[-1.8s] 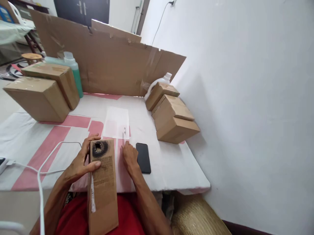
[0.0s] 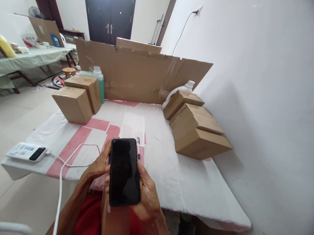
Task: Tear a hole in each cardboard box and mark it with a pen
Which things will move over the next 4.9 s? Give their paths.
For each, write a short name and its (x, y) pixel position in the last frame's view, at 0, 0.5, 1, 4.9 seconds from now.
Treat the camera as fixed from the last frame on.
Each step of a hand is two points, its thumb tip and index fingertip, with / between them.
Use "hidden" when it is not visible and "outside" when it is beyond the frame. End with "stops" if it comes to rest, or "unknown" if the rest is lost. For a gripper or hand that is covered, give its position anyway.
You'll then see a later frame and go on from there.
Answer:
narrow cardboard box with white label: (114, 206) (112, 207) (113, 207) (219, 155)
black smartphone: (125, 172) (126, 172) (131, 174) (154, 163)
left hand: (115, 164)/(118, 142) (116, 163)/(119, 140) (119, 159)/(119, 141) (118, 116)/(118, 113)
right hand: (135, 158)/(111, 166) (138, 160)/(117, 162) (143, 164)/(120, 164) (182, 167)/(196, 166)

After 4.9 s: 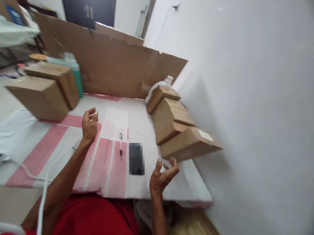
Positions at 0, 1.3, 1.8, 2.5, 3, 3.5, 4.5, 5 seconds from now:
plain taped cardboard box: (38, 99) (96, 122) (99, 140) (93, 145) (88, 141) (84, 195) (92, 190) (90, 186)
left hand: (99, 113)/(98, 109) (94, 142)/(88, 126) (101, 172)/(99, 137) (80, 143)/(88, 127) (82, 121)/(90, 121) (93, 144)/(92, 135) (103, 162)/(102, 154) (107, 164)/(102, 154)
right hand: (161, 159)/(173, 157) (115, 132)/(115, 126) (125, 143)/(121, 138) (118, 141)/(117, 137) (118, 129)/(113, 133) (107, 158)/(109, 154) (129, 151)/(124, 152) (120, 152)/(122, 153)

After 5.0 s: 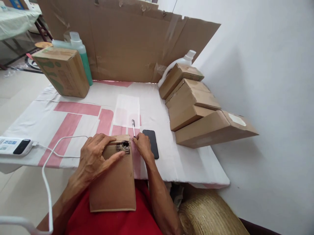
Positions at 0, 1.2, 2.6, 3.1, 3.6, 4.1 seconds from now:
plain taped cardboard box: (113, 175) (110, 177) (114, 183) (115, 184) (105, 195) (117, 181)
black smartphone: (151, 144) (151, 144) (149, 142) (155, 154) (124, 170) (152, 139)
clear pen with black grip: (134, 130) (158, 153) (136, 137) stops
left hand: (122, 150)/(116, 141) (129, 159)/(119, 140) (125, 156)/(118, 140) (125, 155)/(117, 139) (112, 149)/(116, 144) (128, 150)/(122, 135)
right hand: (132, 138)/(134, 140) (136, 149)/(134, 150) (145, 149)/(154, 144) (155, 157)/(147, 148) (138, 158)/(110, 167) (158, 133)/(157, 142)

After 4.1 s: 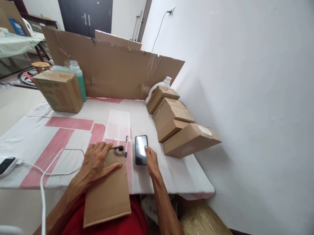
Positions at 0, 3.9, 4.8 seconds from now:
plain taped cardboard box: (108, 188) (197, 158) (197, 158)
cardboard box with green coconut print: (59, 92) (65, 86) (70, 206)
left hand: (119, 161)/(114, 147) (124, 133)/(123, 109) (77, 148)/(81, 133)

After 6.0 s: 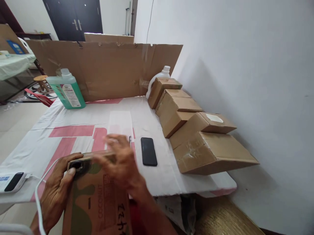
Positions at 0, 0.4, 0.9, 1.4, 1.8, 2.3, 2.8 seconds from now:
cardboard box with green coconut print: (97, 196) (97, 204) (99, 208) (89, 215) (95, 206) (96, 197) (96, 201)
clear pen with black grip: (130, 140) (129, 143) (149, 157) (120, 173) (135, 126) (129, 138) (131, 143)
left hand: (74, 166)/(80, 157) (77, 166)/(82, 159) (91, 182)/(83, 152) (91, 182)/(82, 152) (88, 179)/(81, 153) (88, 176)/(79, 152) (87, 176)/(79, 153)
right hand: (98, 148)/(105, 143) (130, 153)/(132, 158) (127, 153)/(128, 151) (93, 175)/(90, 178) (129, 134)/(131, 139) (129, 147)/(128, 148) (141, 156)/(151, 152)

